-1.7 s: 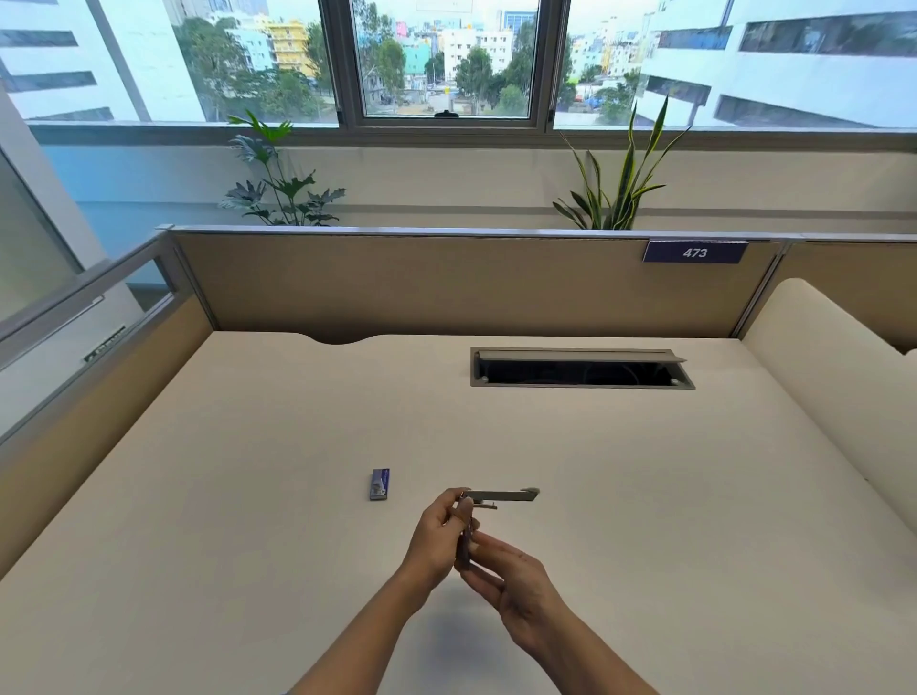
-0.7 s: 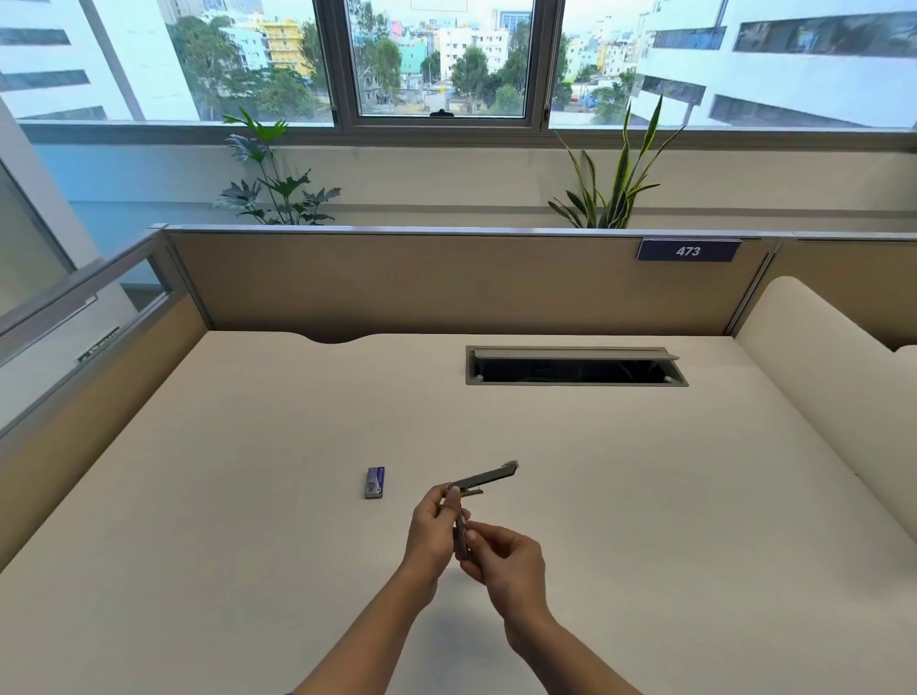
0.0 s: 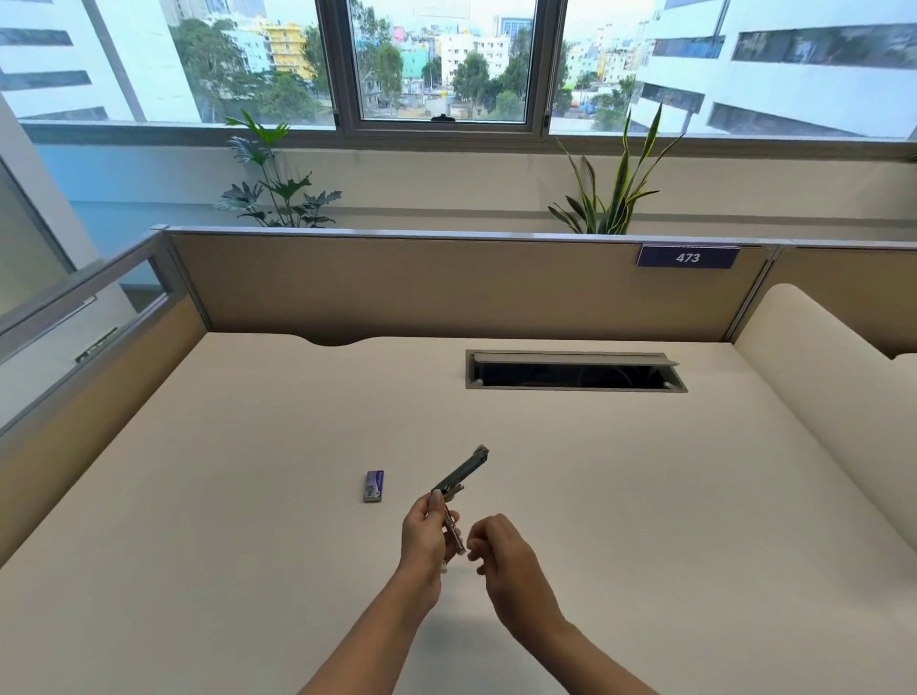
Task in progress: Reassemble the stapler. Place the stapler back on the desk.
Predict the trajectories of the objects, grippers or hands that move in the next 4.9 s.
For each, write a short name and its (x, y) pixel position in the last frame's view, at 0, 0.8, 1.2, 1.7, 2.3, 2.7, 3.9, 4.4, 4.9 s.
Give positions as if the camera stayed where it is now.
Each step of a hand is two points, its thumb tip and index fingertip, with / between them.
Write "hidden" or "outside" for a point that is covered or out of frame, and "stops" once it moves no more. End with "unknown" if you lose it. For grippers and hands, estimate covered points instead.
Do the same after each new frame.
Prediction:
metal stapler: (449, 496) (457, 527) (451, 551) (461, 542) (463, 534) stops
left hand: (437, 493)/(457, 497) (450, 519)/(460, 527) (447, 544)/(448, 552) (463, 530)/(450, 543) (459, 527)/(455, 522) (428, 557)/(430, 544) outside outside outside
right hand: (487, 544)/(472, 549) (508, 564)/(507, 558) (506, 570)/(496, 563) (498, 558)/(495, 549) (487, 547)/(487, 539) (429, 549)/(432, 539) outside outside outside

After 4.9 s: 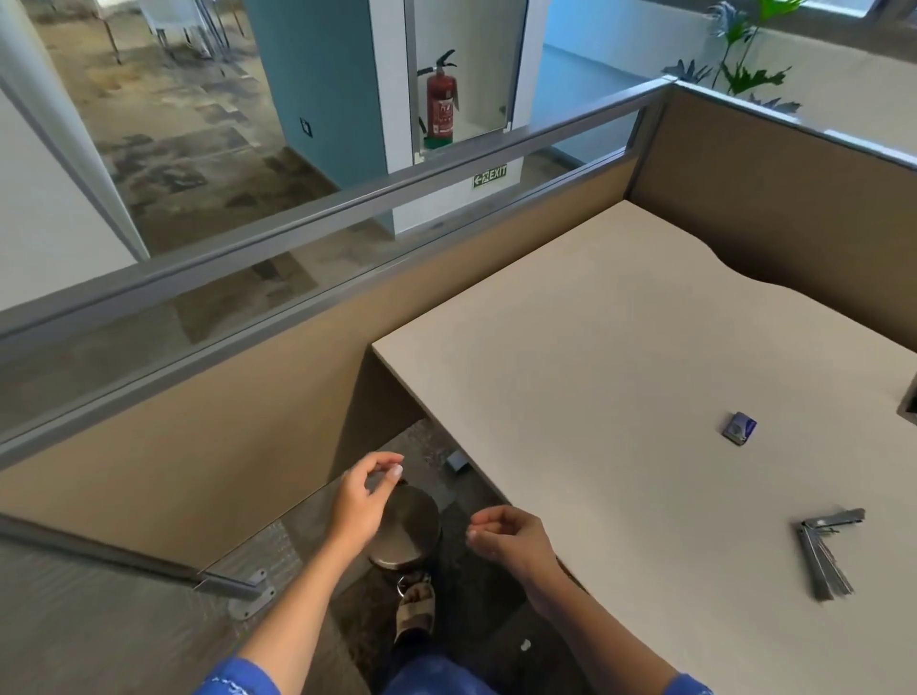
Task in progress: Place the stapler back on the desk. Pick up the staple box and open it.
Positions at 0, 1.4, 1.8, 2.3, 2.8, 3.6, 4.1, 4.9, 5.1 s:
metal stapler: (821, 545) (821, 545) (821, 545) (821, 545) (817, 540) (807, 536) (804, 541) (851, 551) (866, 550)
small blue staple box: (739, 428) (739, 428) (739, 428) (739, 428) (739, 428) (739, 428) (739, 428) (739, 428) (765, 434)
left hand: (398, 468)/(403, 460) (368, 433)/(373, 427) (398, 413)/(404, 405) (573, 401)/(585, 395) (799, 494)/(819, 482) (784, 512)/(802, 477) (776, 485)/(787, 446) (744, 465)/(750, 432) (751, 468)/(748, 432)
right hand: (467, 537)/(471, 525) (411, 474)/(412, 464) (416, 440)/(411, 433) (643, 411)/(639, 406) (884, 549)/(883, 546) (820, 581)/(843, 555) (842, 585)/(835, 561) (868, 575)/(883, 553) (883, 569)/(896, 545)

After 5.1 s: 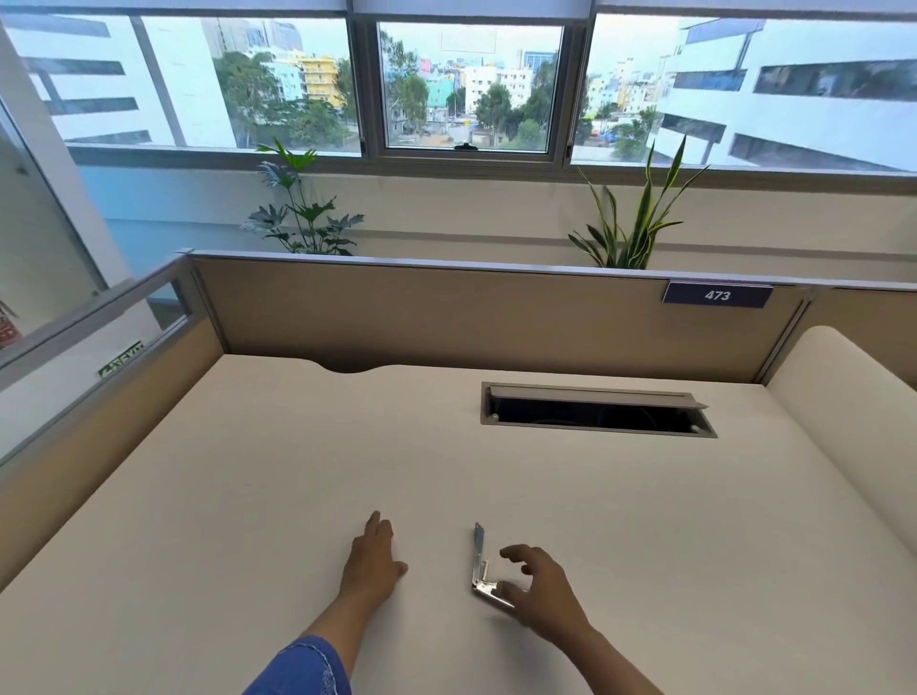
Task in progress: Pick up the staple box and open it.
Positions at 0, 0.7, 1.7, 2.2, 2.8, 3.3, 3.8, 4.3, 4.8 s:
small blue staple box: (395, 521) (449, 503) (487, 457) (484, 460) (478, 468) (474, 480) (473, 484) (477, 485) (484, 481)
left hand: (401, 560)/(388, 525) (455, 486)/(439, 466) (485, 442)/(469, 443) (474, 440)/(463, 443) (467, 445)/(452, 450) (453, 454)/(444, 461) (463, 457)/(450, 461) stops
right hand: (498, 586)/(499, 553) (478, 531)/(480, 506) (494, 472)/(490, 457) (500, 470)/(496, 459) (499, 475)/(494, 463) (506, 490)/(496, 472) (501, 513)/(493, 502) (512, 504)/(505, 496) (541, 455)/(536, 461)

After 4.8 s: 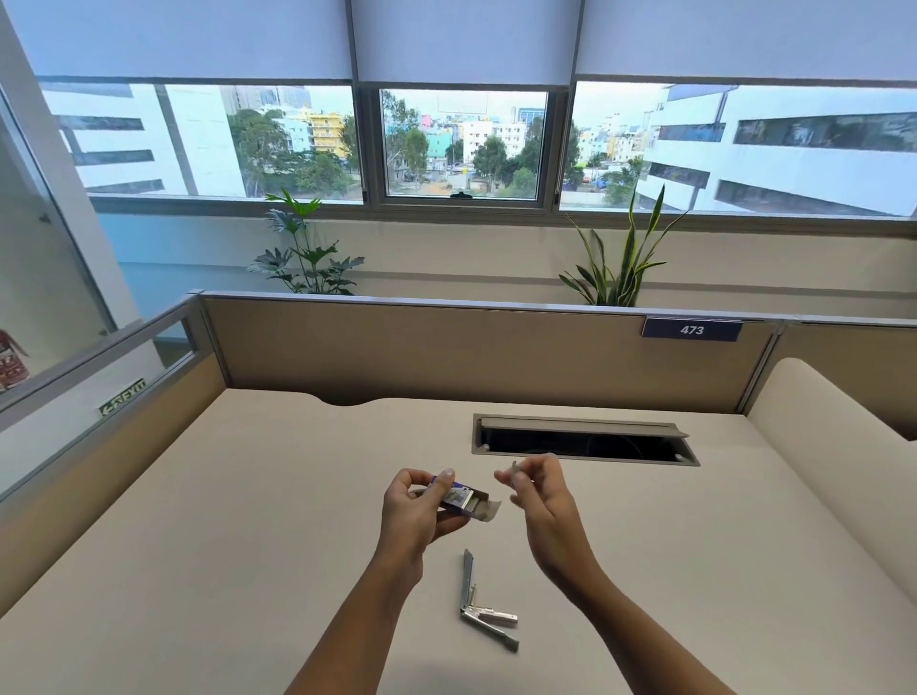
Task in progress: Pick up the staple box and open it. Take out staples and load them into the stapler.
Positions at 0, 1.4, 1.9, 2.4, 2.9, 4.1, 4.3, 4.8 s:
small blue staple box: (467, 500) (468, 484) (468, 480) (473, 463) (468, 481) (395, 561) (386, 571) (386, 571)
strip of staples: (513, 469) hidden hidden hidden hidden (501, 574) (506, 572) (517, 567)
left hand: (450, 472)/(440, 479) (455, 453)/(440, 455) (458, 448)/(443, 451) (489, 464)/(465, 447) (492, 505)/(467, 460) (429, 564)/(422, 547) (477, 578)/(454, 579) (464, 580)/(458, 583)
right hand: (517, 472)/(512, 478) (486, 506)/(489, 478) (492, 487)/(491, 475) (497, 479)/(495, 467) (488, 496)/(479, 492) (508, 586)/(492, 573) (508, 578)/(501, 558) (517, 570)/(512, 563)

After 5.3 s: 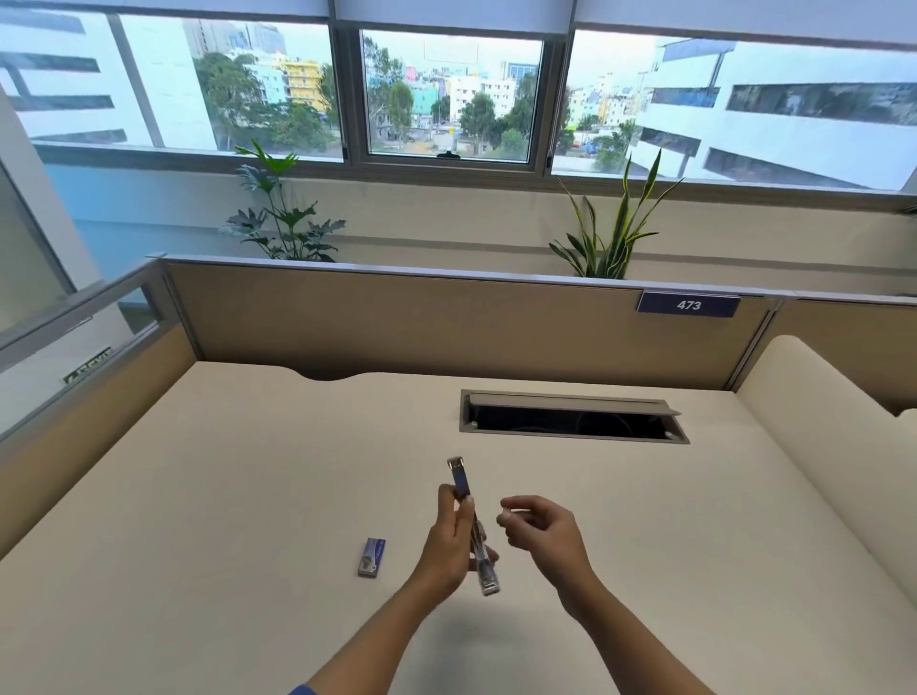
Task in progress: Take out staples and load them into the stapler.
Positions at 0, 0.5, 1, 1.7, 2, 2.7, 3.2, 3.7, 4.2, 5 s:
metal stapler: (476, 530) (491, 505) (496, 504) (468, 482) (464, 493) (455, 477) (474, 484) (478, 475) (476, 479) (476, 484)
strip of staples: (506, 514) (525, 456) (525, 456) (512, 469) (493, 470) (475, 477) hidden hidden hidden hidden
left hand: (474, 495)/(473, 505) (496, 462)/(516, 491) (494, 444)/(518, 498) (463, 447)/(465, 457) (452, 462)/(436, 424) (443, 451)/(457, 455) (473, 468)/(479, 460) (485, 469)/(496, 449) (482, 468)/(493, 451) (479, 470)/(488, 465)
right hand: (503, 519)/(500, 509) (524, 457)/(525, 445) (524, 456)/(510, 439) (515, 461)/(515, 445) (499, 473)/(493, 457) (480, 490)/(480, 474) (520, 468)/(514, 458) (510, 472)/(497, 454) (509, 485)/(502, 458) (513, 477)/(496, 459)

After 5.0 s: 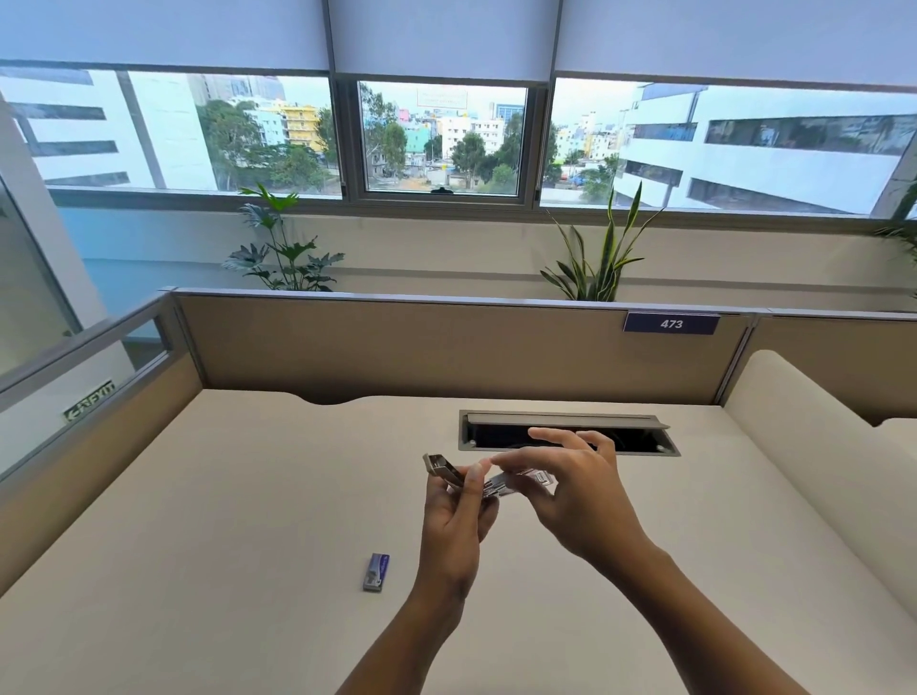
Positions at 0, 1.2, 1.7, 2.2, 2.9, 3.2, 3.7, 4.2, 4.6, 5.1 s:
metal stapler: (474, 480) (491, 489) (502, 494) (503, 496) (484, 519) (483, 524) (480, 532) (513, 534) (516, 551) (517, 571)
left hand: (477, 470)/(485, 466) (496, 475)/(500, 467) (503, 485)/(514, 472) (500, 496)/(503, 488) (495, 515)/(495, 507) (494, 523)/(492, 522) (490, 528)/(484, 532) (523, 579)/(502, 502) (527, 533)/(528, 516) (537, 555)/(529, 547)
right hand: (508, 476)/(492, 460) (545, 504)/(514, 475) (534, 490)/(529, 462) (534, 487)/(549, 470) (506, 490)/(518, 477) (500, 485)/(520, 467) (491, 500)/(488, 479) (520, 482)/(513, 490) (515, 489)/(510, 505) (517, 478)/(519, 498)

